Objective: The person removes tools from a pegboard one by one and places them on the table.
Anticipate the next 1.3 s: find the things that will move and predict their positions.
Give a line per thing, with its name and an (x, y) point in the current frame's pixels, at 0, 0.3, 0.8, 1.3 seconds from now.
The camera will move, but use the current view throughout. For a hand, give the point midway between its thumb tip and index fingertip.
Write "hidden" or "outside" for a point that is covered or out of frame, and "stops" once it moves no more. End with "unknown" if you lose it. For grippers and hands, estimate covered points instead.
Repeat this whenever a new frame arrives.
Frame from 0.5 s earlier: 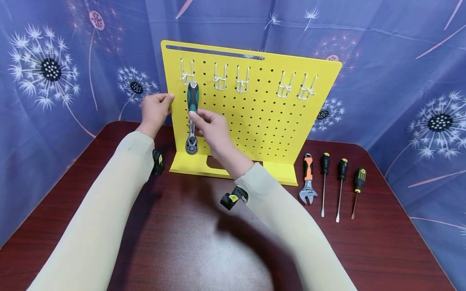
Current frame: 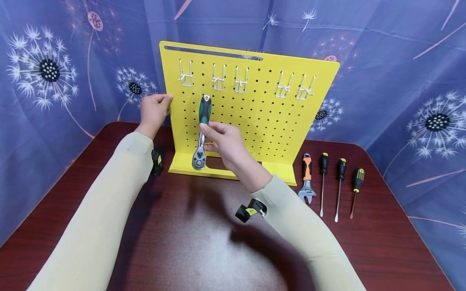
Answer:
ratchet wrench with green and black handle: (202, 133) (219, 146) (248, 156) (266, 164)
right hand: (202, 126) (219, 141) (250, 151) (266, 158)

